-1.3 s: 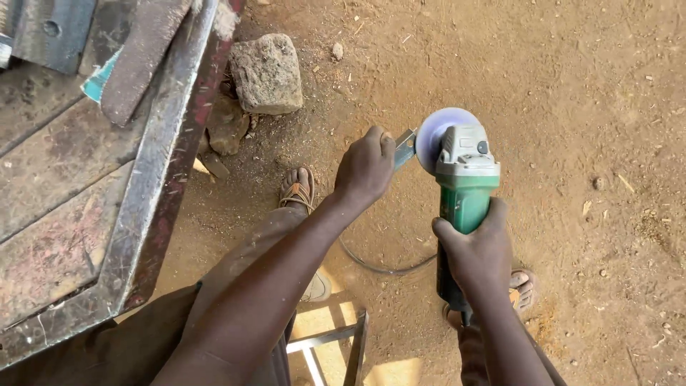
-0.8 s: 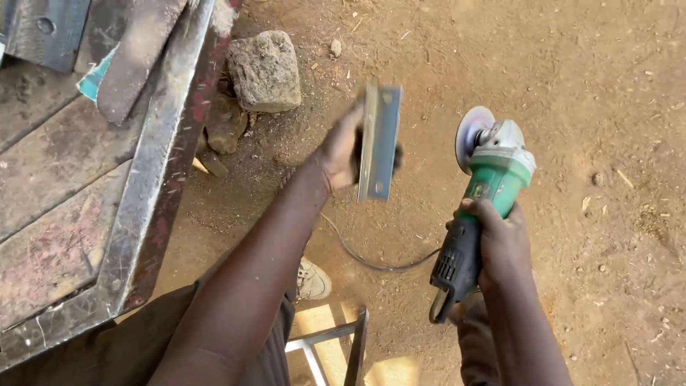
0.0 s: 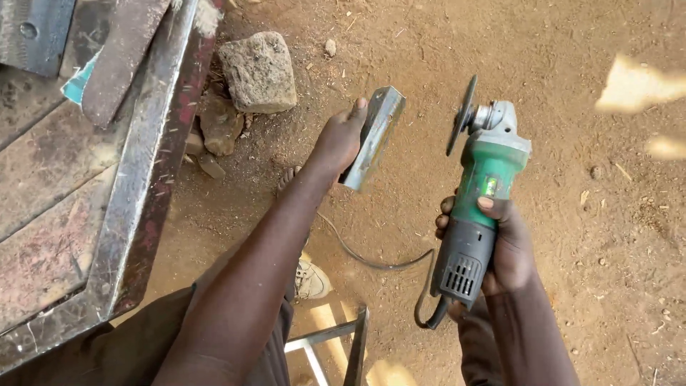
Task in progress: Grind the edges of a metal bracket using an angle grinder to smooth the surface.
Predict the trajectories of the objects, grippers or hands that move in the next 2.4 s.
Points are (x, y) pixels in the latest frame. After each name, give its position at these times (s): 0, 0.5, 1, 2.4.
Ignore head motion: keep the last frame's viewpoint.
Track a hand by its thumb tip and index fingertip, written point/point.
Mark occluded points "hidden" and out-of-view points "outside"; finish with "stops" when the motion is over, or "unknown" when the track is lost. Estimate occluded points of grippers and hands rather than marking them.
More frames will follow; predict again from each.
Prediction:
green angle grinder: (482, 204) (452, 209) (454, 207) (435, 215)
right hand: (478, 205)/(456, 193) (464, 216)/(428, 203) (461, 220)/(427, 207) (426, 233)/(429, 211)

